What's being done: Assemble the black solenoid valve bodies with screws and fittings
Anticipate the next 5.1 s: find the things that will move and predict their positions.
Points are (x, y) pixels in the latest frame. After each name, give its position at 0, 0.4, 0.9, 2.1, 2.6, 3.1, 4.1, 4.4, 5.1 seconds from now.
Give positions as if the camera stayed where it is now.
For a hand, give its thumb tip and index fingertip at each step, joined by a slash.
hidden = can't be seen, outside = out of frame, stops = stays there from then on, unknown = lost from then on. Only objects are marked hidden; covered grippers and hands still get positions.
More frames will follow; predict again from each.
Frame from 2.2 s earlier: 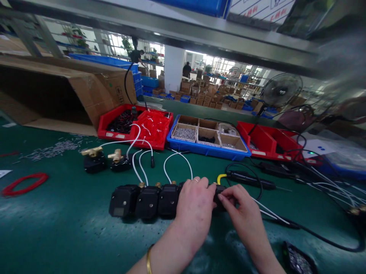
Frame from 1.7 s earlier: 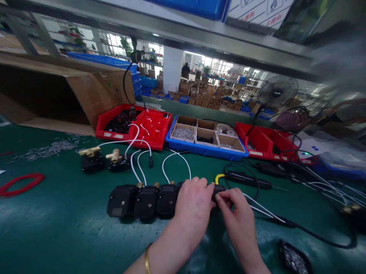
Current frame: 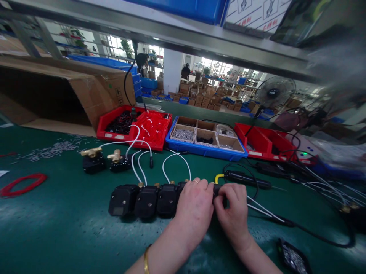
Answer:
left hand: (210, 196)/(213, 190) (213, 197)/(212, 190) (212, 196)/(212, 190) (210, 192)/(212, 190) (211, 190)/(213, 186) (218, 201)/(213, 194) (216, 199)/(214, 194) (216, 198)/(214, 194) (215, 189)/(214, 177)
right hand: (222, 192)/(219, 197) (220, 196)/(216, 195) (217, 194)/(215, 195) (216, 191)/(215, 187) (216, 191)/(216, 186) (222, 195)/(219, 190) (223, 202)/(218, 196) (222, 201)/(219, 195) (228, 199)/(226, 193)

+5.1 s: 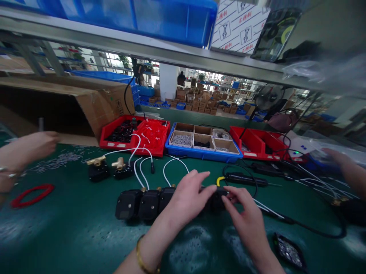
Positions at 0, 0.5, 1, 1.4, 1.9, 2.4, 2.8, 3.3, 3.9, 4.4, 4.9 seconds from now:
left hand: (212, 188)/(210, 178) (185, 201)/(205, 203) (192, 212)/(198, 188) (191, 206)/(198, 190) (189, 197)/(197, 188) (192, 198)/(198, 190) (185, 205)/(187, 186) (164, 204)/(193, 204) (175, 212)/(180, 186) (179, 208)/(181, 188) (179, 206)/(181, 188)
right hand: (224, 198)/(222, 191) (204, 226)/(195, 225) (206, 199)/(204, 202) (201, 195)/(195, 195) (200, 202)/(193, 193) (200, 199)/(194, 196) (211, 203)/(207, 195) (190, 229)/(181, 226) (186, 199)/(182, 200) (182, 196)/(177, 197) (183, 206)/(175, 200)

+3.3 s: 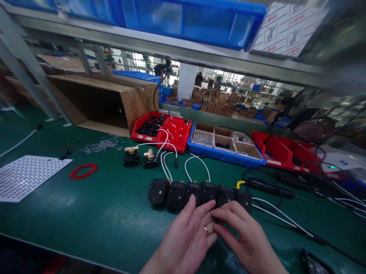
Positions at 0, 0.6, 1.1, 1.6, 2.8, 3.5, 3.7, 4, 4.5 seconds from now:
left hand: (194, 195)/(221, 200) (199, 206)/(205, 182) (203, 202)/(206, 184) stops
right hand: (217, 222)/(210, 218) (211, 195)/(207, 195) (207, 192)/(202, 192) (208, 201)/(200, 193) (207, 199)/(203, 194) (207, 193)/(203, 193) (206, 195)/(202, 193) (205, 196)/(202, 197) (205, 194)/(203, 194)

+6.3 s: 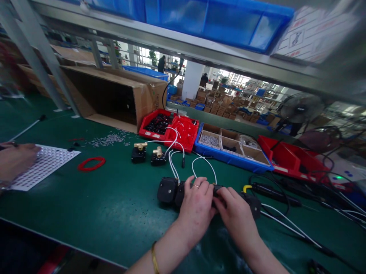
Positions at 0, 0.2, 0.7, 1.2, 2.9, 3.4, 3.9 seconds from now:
left hand: (214, 203)/(215, 190) (215, 197)/(215, 193) (214, 192)/(215, 193) (214, 193)/(214, 190) (153, 194)/(146, 182) (167, 198)/(174, 188) (183, 224)/(186, 226)
right hand: (215, 196)/(214, 201) (216, 195)/(215, 201) (218, 198)/(214, 199) (227, 203)/(224, 194) (222, 150)/(224, 148) (220, 151)/(219, 149) (187, 243)/(176, 235)

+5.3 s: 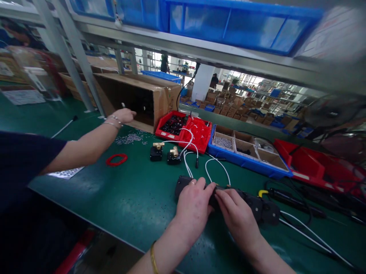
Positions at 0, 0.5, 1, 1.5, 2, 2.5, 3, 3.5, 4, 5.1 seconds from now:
left hand: (207, 206)/(214, 185) (209, 205)/(214, 185) (209, 204)/(214, 187) (209, 205)/(213, 186) (209, 200)/(213, 186) (208, 199)/(214, 186) (210, 207)/(213, 186) (211, 208)/(214, 187) (208, 201)/(214, 187) (185, 197)/(203, 199)
right hand: (219, 199)/(210, 192) (217, 199)/(212, 195) (216, 197)/(214, 202) (218, 198)/(211, 193) (221, 205)/(211, 194) (221, 211)/(209, 198) (220, 201)/(213, 195) (218, 198)/(213, 200) (215, 195)/(214, 201) (206, 216)/(199, 213)

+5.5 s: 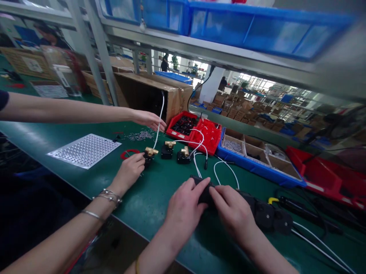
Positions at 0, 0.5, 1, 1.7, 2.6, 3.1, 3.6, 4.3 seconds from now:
left hand: (200, 203)/(209, 179) (202, 202)/(209, 183) (204, 205)/(210, 183) (204, 202)/(210, 183) (195, 193)/(194, 179) (186, 202)/(198, 203) (192, 202)/(194, 172) (195, 204)/(196, 175)
right hand: (216, 198)/(209, 189) (210, 193)/(205, 189) (213, 191)/(210, 189) (209, 193)/(206, 194) (206, 210)/(203, 192) (199, 212)/(193, 212) (191, 182)/(188, 182) (193, 182)/(187, 186)

